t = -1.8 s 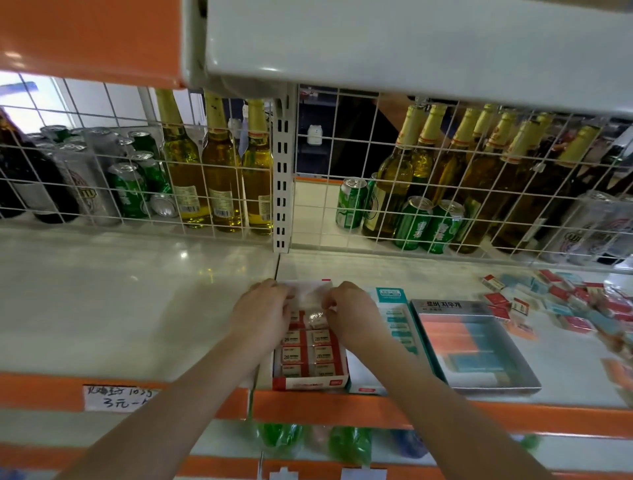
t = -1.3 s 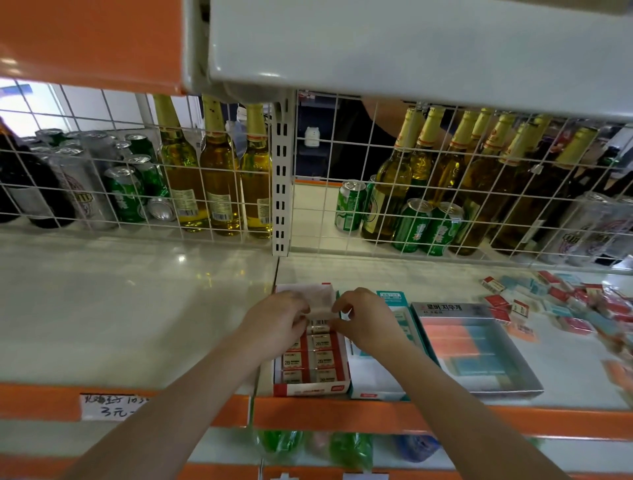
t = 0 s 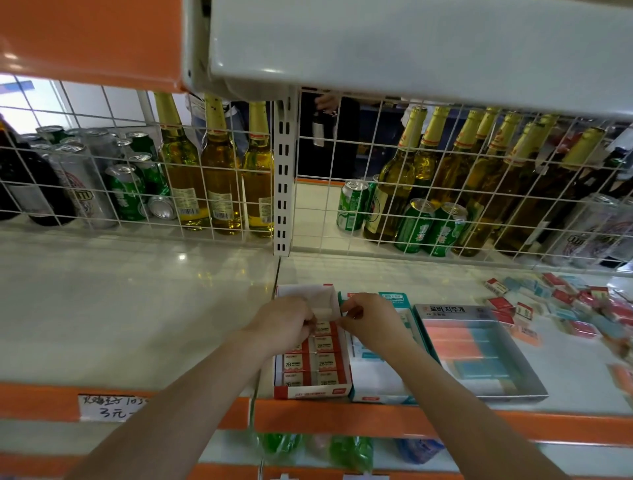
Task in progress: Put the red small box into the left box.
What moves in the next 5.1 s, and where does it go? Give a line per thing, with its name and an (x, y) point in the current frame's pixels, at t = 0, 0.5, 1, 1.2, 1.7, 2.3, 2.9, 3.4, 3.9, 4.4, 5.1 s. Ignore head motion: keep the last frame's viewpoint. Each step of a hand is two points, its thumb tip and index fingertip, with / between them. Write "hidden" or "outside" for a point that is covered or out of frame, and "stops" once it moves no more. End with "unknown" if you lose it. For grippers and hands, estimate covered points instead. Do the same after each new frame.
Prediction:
small red and white eraser box: (524, 312) (524, 312) (524, 312) (524, 312) (524, 312) (536, 318) (548, 328) (540, 334) (557, 332) (571, 347) (529, 332)
small red and white eraser box: (584, 329) (584, 329) (584, 329) (584, 329) (584, 329) (582, 329) (588, 353) (583, 350) (597, 343) (613, 355) (568, 336)
left hand: (315, 320)/(313, 325) (319, 308)/(320, 310) (443, 326)/(437, 325) (500, 330)/(494, 325) (540, 322)/(520, 306) (542, 318)/(525, 308) (556, 333)/(552, 321) (536, 337)/(537, 320) (544, 331)/(554, 321) (557, 346)/(564, 335) (517, 327)/(522, 314)
right hand: (336, 314)/(336, 307) (355, 310)/(354, 294) (499, 323)/(488, 321) (550, 341)/(531, 334) (599, 342)/(577, 321) (583, 326)/(574, 327) (601, 349)/(593, 335) (588, 355)/(570, 339) (617, 336)/(597, 324) outside/(624, 346) (587, 341)/(580, 328)

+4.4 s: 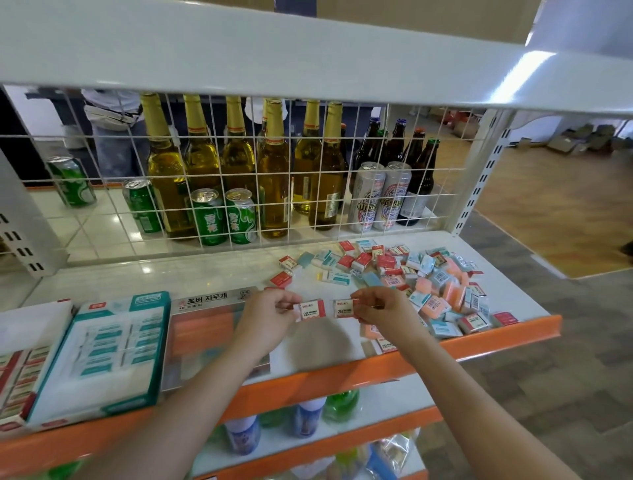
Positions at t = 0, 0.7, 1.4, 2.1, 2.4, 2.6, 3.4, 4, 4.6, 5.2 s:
small red and white eraser box: (311, 310) (254, 307) (14, 322) outside outside outside outside hidden hidden (14, 342)
small red and white eraser box: (344, 309) (291, 302) (87, 312) (38, 334) (47, 331) (53, 330) (52, 336) stops
left hand: (297, 311)/(303, 300) (241, 304)/(247, 290) (1, 318)/(18, 301) outside/(16, 311) outside/(12, 311) outside/(4, 303) outside/(17, 297) (40, 327)/(47, 329) (139, 290)/(147, 293) (275, 288)/(276, 282)
right hand: (358, 308)/(352, 298) (305, 302)/(298, 292) (91, 307)/(89, 297) (34, 314)/(47, 301) (43, 308)/(51, 309) (45, 312)/(54, 311) (46, 313)/(61, 313) (47, 325)/(59, 313) (208, 293)/(207, 283) (327, 293)/(322, 282)

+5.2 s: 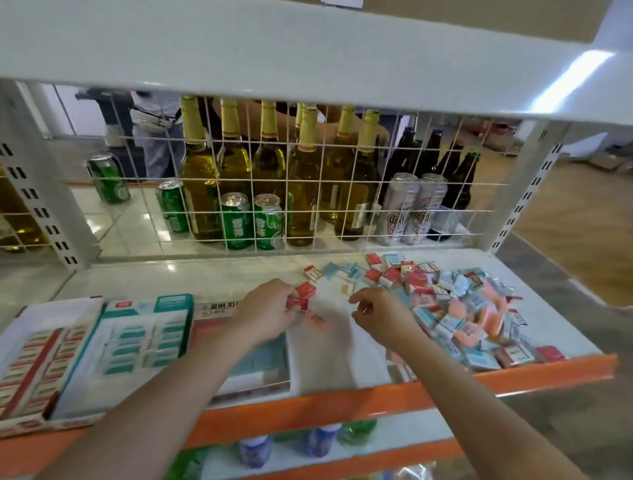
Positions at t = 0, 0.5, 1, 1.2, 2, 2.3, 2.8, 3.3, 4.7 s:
small red and white eraser box: (298, 304) (299, 303) (283, 272) (273, 266) (326, 304) (331, 313) (338, 332) (341, 334) (335, 324)
small red and white eraser box: (306, 290) (306, 290) (306, 290) (304, 288) (371, 312) (364, 324) (366, 324) stops
left hand: (299, 300)/(301, 294) (303, 304)/(300, 301) (285, 277)/(282, 268) (274, 265)/(271, 258) (325, 306)/(325, 291) (334, 314)/(336, 308) (335, 330)/(331, 310) (337, 334)/(340, 324) (321, 326)/(328, 314)
right hand: (354, 310)/(348, 297) (350, 300)/(344, 288) (329, 287)/(324, 272) (313, 287)/(307, 283) (375, 308)/(374, 303) (380, 330)/(372, 324) (374, 325)/(376, 308) (371, 332)/(366, 302) (386, 324)/(379, 316)

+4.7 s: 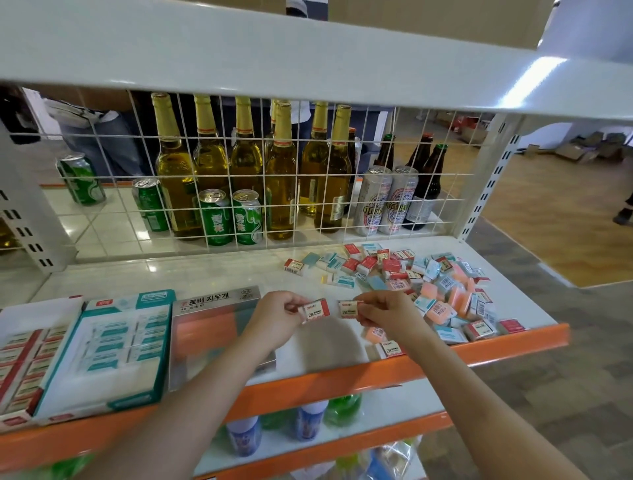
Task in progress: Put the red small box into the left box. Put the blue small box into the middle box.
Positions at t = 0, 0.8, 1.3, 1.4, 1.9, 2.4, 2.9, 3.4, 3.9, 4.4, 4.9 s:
small red and white eraser box: (315, 310) (248, 306) (78, 318) (41, 317) (0, 317) outside hidden hidden hidden hidden (10, 324)
small red and white eraser box: (348, 309) (289, 302) (138, 313) (110, 311) (55, 313) (56, 319) (65, 320) stops
left hand: (301, 313)/(308, 301) (233, 303)/(246, 288) (70, 312)/(87, 298) (40, 310)/(55, 297) (7, 303)/(17, 300) (8, 300)/(20, 296) (34, 323)/(56, 320) (44, 322)/(50, 324) (41, 332)/(52, 331) (111, 304)/(130, 299) (268, 307)/(275, 287)
right hand: (362, 307)/(356, 301) (302, 299)/(295, 296) (144, 304)/(142, 301) (113, 303)/(115, 299) (54, 292)/(61, 288) (58, 296)/(62, 291) (66, 313)/(80, 300) (68, 316)/(77, 315) (64, 315)/(72, 316) (178, 297)/(177, 291) (322, 311)/(320, 298)

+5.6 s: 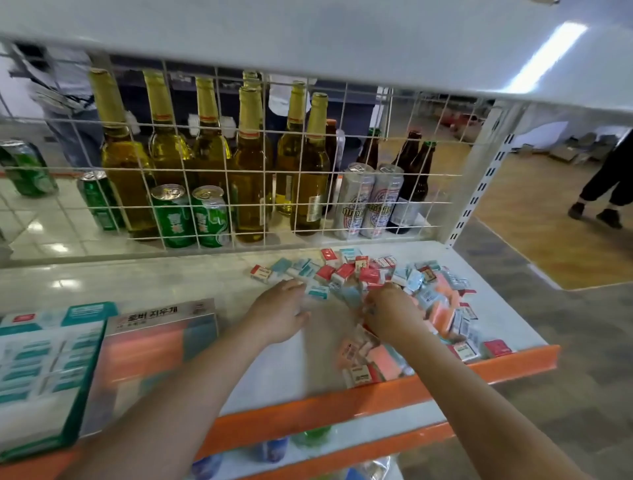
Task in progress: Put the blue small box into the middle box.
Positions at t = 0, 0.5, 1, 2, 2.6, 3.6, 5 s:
small blue and white eraser box: (316, 292) (316, 292) (308, 293) (291, 309) (261, 341) outside outside
small blue and white eraser box: hidden (354, 306) (360, 301) (342, 320) (314, 339) (48, 388) (40, 407)
left hand: (314, 306)/(308, 275) (304, 303)/(303, 300) (306, 297)/(295, 291) (271, 305)/(283, 297) (240, 337)/(254, 327) outside/(1, 365) (1, 413)/(19, 402)
right hand: (372, 305)/(368, 303) (347, 313)/(343, 306) (349, 298)/(347, 294) (359, 315)/(348, 306) (334, 335)/(323, 323) (76, 359)/(73, 353) (56, 394)/(64, 384)

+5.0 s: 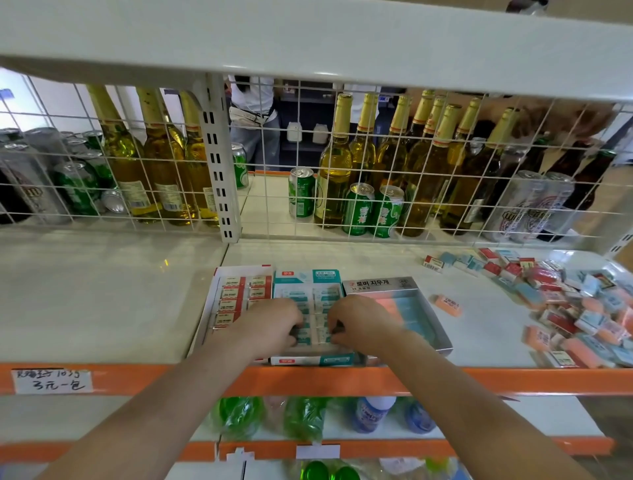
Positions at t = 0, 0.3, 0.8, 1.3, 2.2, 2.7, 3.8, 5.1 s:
small blue and white eraser box: (468, 264) (468, 264) (468, 264) (468, 264) (468, 264) (468, 264) (478, 298) (482, 299)
small blue and white eraser box: hidden hidden hidden (529, 290) (529, 290) (529, 290) (534, 291) (536, 321)
left hand: (298, 334)/(300, 330) (318, 318)/(321, 311) (433, 301)/(432, 297) (523, 320)/(514, 304) (507, 303)/(497, 296) (486, 283)/(473, 260) (482, 296)/(484, 282) (479, 294)/(474, 291)
right hand: (332, 328)/(330, 323) (346, 312)/(339, 302) (491, 310)/(480, 303) (605, 323)/(589, 300) (573, 299)/(564, 291) (543, 288)/(533, 280) (546, 298)/(544, 284) (553, 333)/(523, 297)

